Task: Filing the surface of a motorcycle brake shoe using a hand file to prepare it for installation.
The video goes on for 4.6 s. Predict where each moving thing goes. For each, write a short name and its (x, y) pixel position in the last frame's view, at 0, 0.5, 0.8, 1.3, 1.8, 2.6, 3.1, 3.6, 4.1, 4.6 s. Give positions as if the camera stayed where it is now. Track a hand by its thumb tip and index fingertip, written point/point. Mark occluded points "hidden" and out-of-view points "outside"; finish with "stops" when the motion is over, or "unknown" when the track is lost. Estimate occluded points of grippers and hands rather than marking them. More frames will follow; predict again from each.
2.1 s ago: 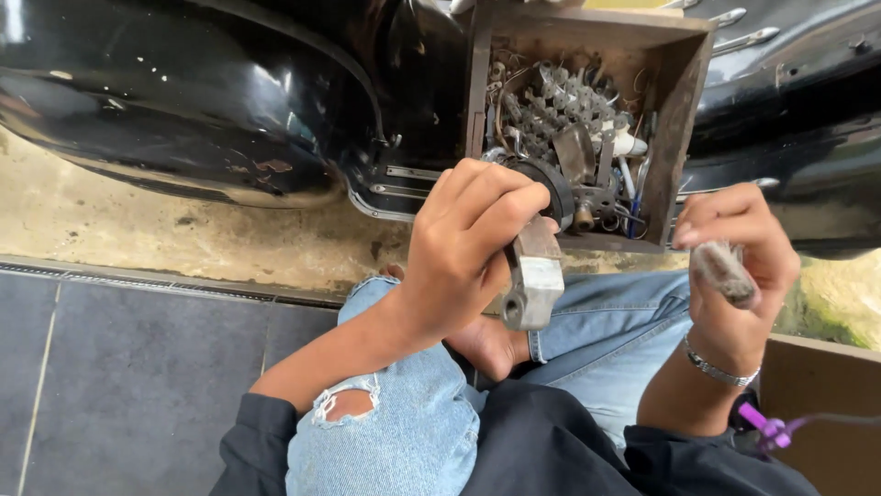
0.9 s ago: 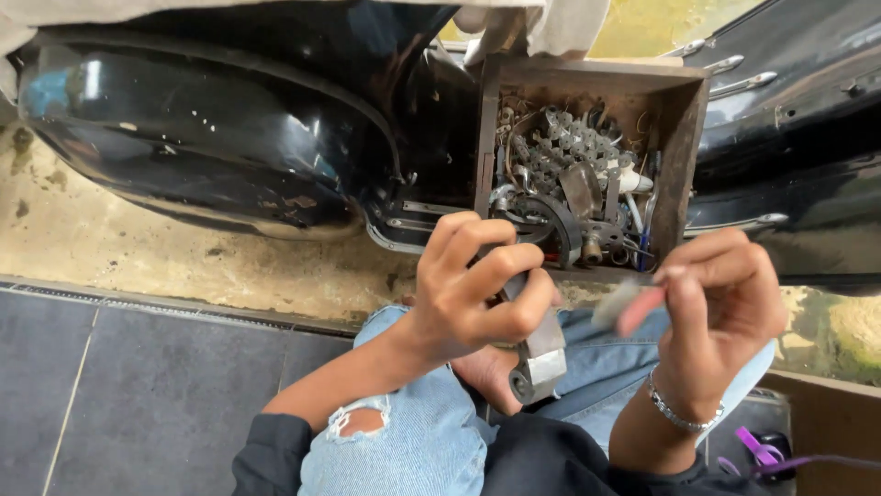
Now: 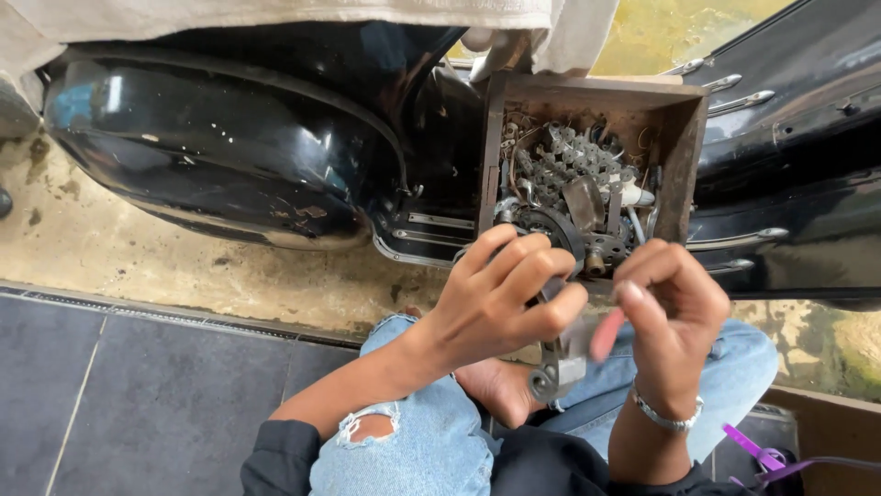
curved metal brake shoe: (555, 338) (563, 340) (562, 319) (540, 324) (533, 328) (539, 322) (539, 314) (540, 307) (538, 304) (545, 312)
small red-handled brush: (611, 325) (629, 286) (623, 310) (628, 266) (646, 307) (640, 297) (611, 360) (599, 328) (594, 297) (616, 289)
left hand: (571, 282)/(574, 289) (576, 311)/(574, 292) (560, 266)/(565, 280) (555, 276)/(562, 297) (555, 304)/(558, 304) (556, 279)/(560, 296) (557, 273)/(561, 295) (548, 268)/(556, 290) (564, 269)/(560, 288) (560, 292)/(562, 290)
right hand: (629, 284)/(634, 292) (646, 264)/(644, 278) (641, 280)/(650, 284) (647, 254)/(657, 263) (668, 279)/(668, 290) (652, 270)/(654, 283) (634, 303)/(630, 308) (608, 288)/(607, 291) (598, 276)/(601, 282) (619, 261)/(612, 271)

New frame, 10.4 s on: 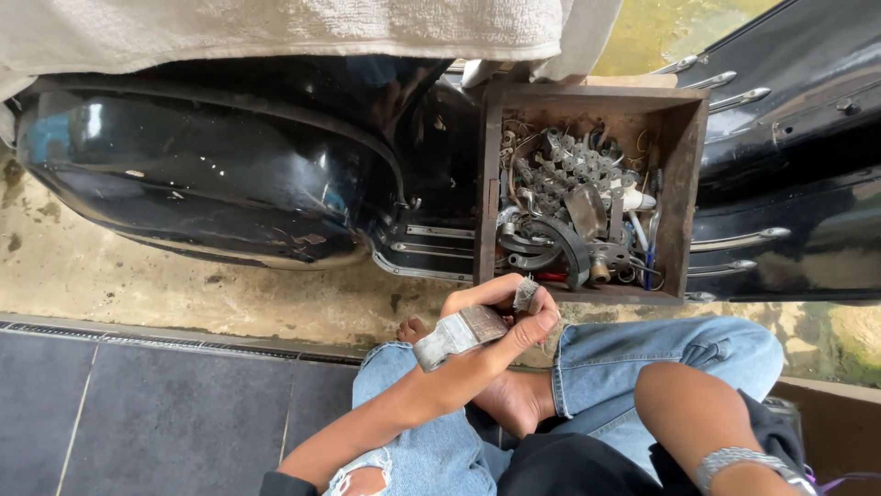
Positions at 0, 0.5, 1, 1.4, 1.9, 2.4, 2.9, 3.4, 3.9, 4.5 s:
curved metal brake shoe: (471, 331) (471, 325) (473, 325) (479, 312) (483, 326) (482, 337) (449, 416) (432, 477) outside (436, 305)
small red-handled brush: (529, 298) (528, 292) (529, 291) (549, 282) (530, 325) (524, 346) (629, 270) hidden hidden (752, 223)
left hand: (551, 325)/(551, 327) (550, 321)/(552, 322) (548, 318)/(549, 318) (539, 312)/(549, 284) (526, 298)/(514, 292) (521, 294)/(506, 300) (512, 402)/(494, 424) outside outside (490, 293)/(474, 266)

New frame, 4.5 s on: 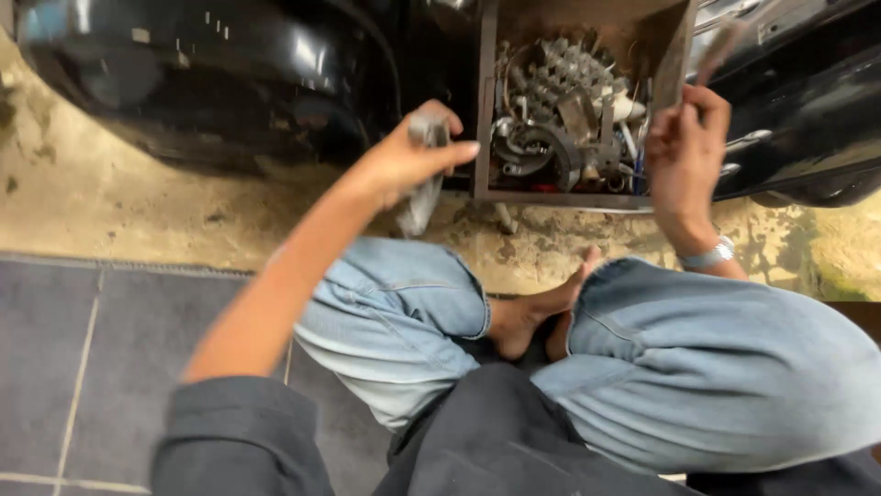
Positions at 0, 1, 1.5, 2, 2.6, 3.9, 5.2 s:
curved metal brake shoe: (424, 175) (486, 164) (498, 156) (508, 150) (518, 143) (474, 176) (487, 171)
small red-handled brush: (710, 69) (694, 164) (623, 165) (583, 139) (602, 135) (555, 178) (556, 175)
left hand: (473, 156)/(459, 137) (472, 149)/(493, 162) (526, 169)/(516, 153) (532, 170)/(517, 143) (545, 174)/(539, 128) (497, 201)/(481, 160) (516, 188)/(504, 162)
right hand: (682, 109)/(682, 98) (702, 173)/(699, 159) (637, 161)/(623, 161) (592, 124)/(603, 118) (613, 111)/(629, 111) (567, 158)/(568, 145) (566, 169)/(572, 161)

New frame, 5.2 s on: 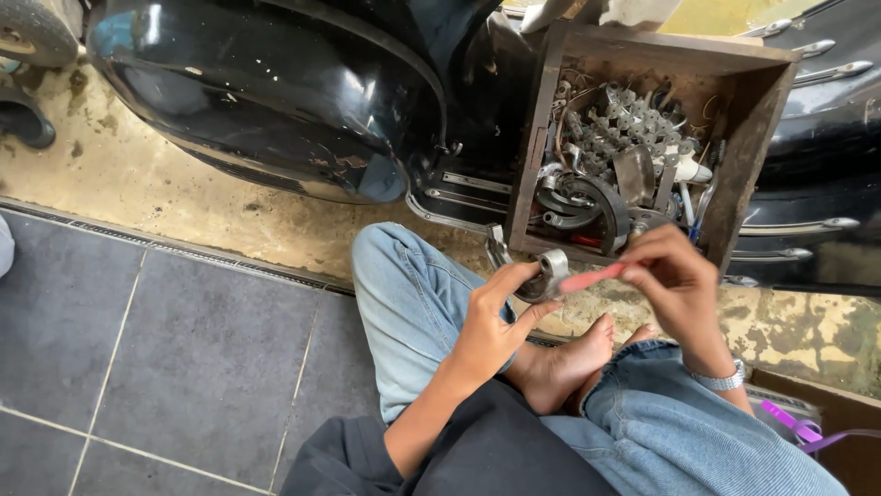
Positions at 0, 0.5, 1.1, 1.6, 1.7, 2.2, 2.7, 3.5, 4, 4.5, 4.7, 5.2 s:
small red-handled brush: (602, 274) (612, 270) (612, 252) (585, 282) (587, 280) (599, 275) (589, 288) (598, 284) (584, 287) (593, 277) (588, 283) (586, 284)
left hand: (557, 303)/(548, 272) (541, 296)/(532, 266) (549, 299)/(540, 268) (552, 302)/(542, 273) (552, 303)/(544, 273) (550, 302)/(541, 273) (551, 308)/(551, 277) (553, 301)/(553, 275) (556, 303)/(554, 276) (545, 313)/(545, 272) stops

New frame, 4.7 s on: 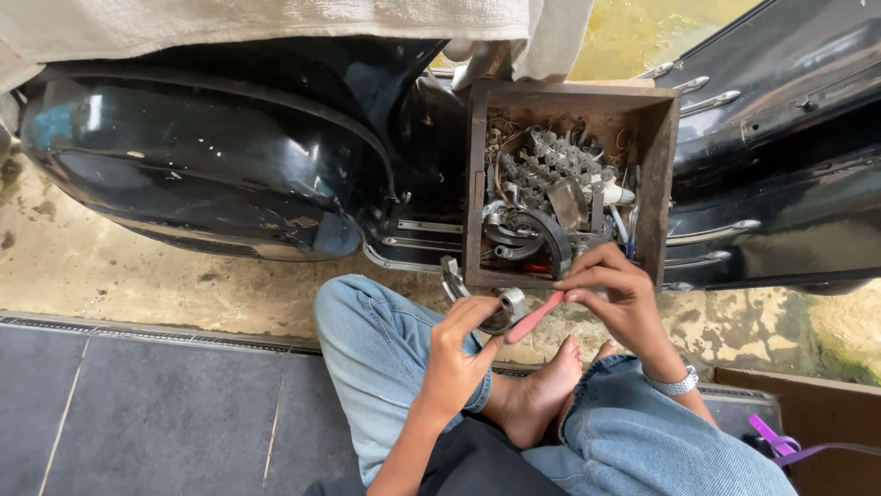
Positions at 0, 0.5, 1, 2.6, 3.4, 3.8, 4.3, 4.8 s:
curved metal brake shoe: (487, 307) (487, 309) (484, 307) (528, 312) (538, 318) (545, 314) stops
small red-handled brush: (544, 309) (542, 310) (557, 297) (595, 315) (596, 320) (620, 316) (635, 316) (629, 314)
right hand: (563, 297)/(562, 288) (560, 299)/(558, 289) (573, 290)/(571, 279) (543, 305)/(549, 286) (550, 314)/(549, 294) (560, 310)/(563, 288) (566, 302)/(572, 285) (557, 299)/(563, 282)

